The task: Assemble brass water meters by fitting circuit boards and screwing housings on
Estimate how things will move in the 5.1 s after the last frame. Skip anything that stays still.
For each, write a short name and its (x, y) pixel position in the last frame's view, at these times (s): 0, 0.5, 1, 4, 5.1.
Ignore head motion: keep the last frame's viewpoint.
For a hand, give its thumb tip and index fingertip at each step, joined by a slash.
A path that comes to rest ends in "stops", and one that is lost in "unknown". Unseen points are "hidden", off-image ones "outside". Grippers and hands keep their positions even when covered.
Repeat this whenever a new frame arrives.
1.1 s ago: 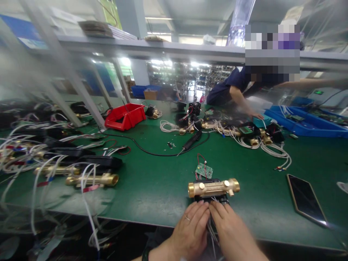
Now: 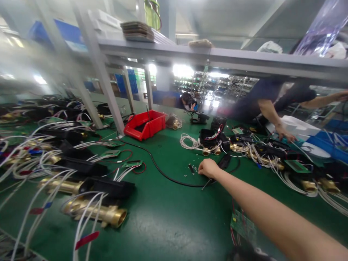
black electric screwdriver: (222, 165) (222, 165) (222, 165) (252, 166) hidden
small screw: hidden (197, 170) outside hidden hidden
right hand: (198, 172)/(200, 171) (196, 171)/(199, 170) outside (265, 159)/(265, 163) unknown

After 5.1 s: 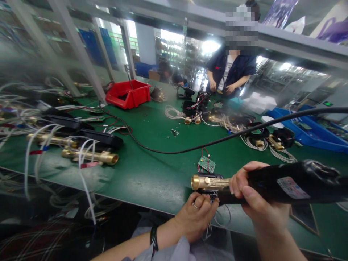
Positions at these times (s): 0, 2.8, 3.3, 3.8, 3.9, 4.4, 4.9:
black electric screwdriver: (272, 185) hidden hidden (283, 201) (283, 184) outside (337, 213)
small screw: hidden hidden (170, 134) (161, 129) (168, 150) (200, 213) (205, 215)
left hand: (210, 217)/(219, 202) (173, 134)/(170, 134) (171, 134)/(169, 134) (163, 128)/(162, 131) (169, 149)/(166, 149) (199, 214)/(190, 201) (203, 217)/(196, 209)

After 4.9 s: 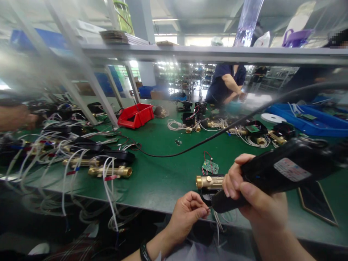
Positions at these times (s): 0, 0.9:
black electric screwdriver: (271, 173) (232, 164)
left hand: (208, 210)/(202, 205) (206, 202)/(213, 199)
right hand: (243, 184)/(241, 162) (212, 174)/(215, 159)

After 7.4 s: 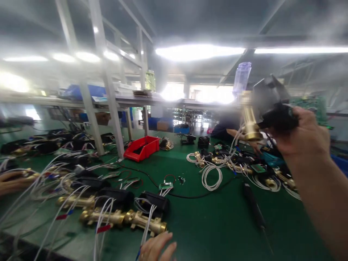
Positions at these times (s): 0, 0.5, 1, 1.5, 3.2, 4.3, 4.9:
brass water meter with black housing: (265, 112) (300, 156) outside (233, 236) (229, 243) outside outside
green circuit board with display: (310, 110) outside outside (230, 221) (224, 202) (230, 219) (241, 223)

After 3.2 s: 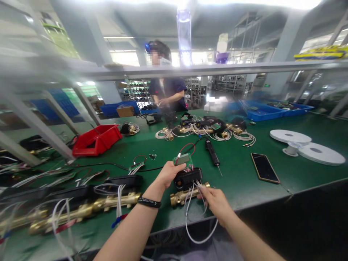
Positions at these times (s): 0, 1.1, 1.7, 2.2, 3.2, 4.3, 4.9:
brass water meter with black housing: (189, 185) (195, 194) (197, 197) (198, 199) (196, 182) (196, 184) (195, 189)
green circuit board with display: (183, 159) (183, 169) (191, 168) (192, 170) (196, 149) (192, 150) (179, 157)
left hand: (189, 164)/(188, 165) (189, 172)/(193, 173) (192, 184)/(194, 184) (172, 163)/(177, 167) (194, 181)/(186, 165) (195, 188)/(188, 178) (192, 195)/(187, 185)
right hand: (200, 187)/(198, 196) (212, 178)/(212, 182) (197, 169)/(198, 175) (199, 168)/(204, 176) (199, 148)/(201, 153) (196, 152)/(196, 153) (187, 158)/(188, 162)

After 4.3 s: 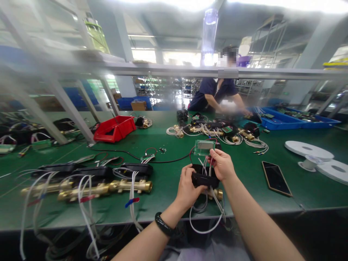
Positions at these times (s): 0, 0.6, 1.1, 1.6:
brass water meter with black housing: (206, 181) (205, 185) (204, 186) (205, 189)
green circuit board with display: (204, 148) (193, 152) (198, 150) (201, 158)
left hand: (203, 185)/(197, 175) (200, 191)/(196, 181) (196, 194)/(195, 180) (193, 199)/(194, 193)
right hand: (209, 150)/(208, 152) (201, 154)/(201, 158) (205, 152)/(209, 159) (205, 154)/(207, 159)

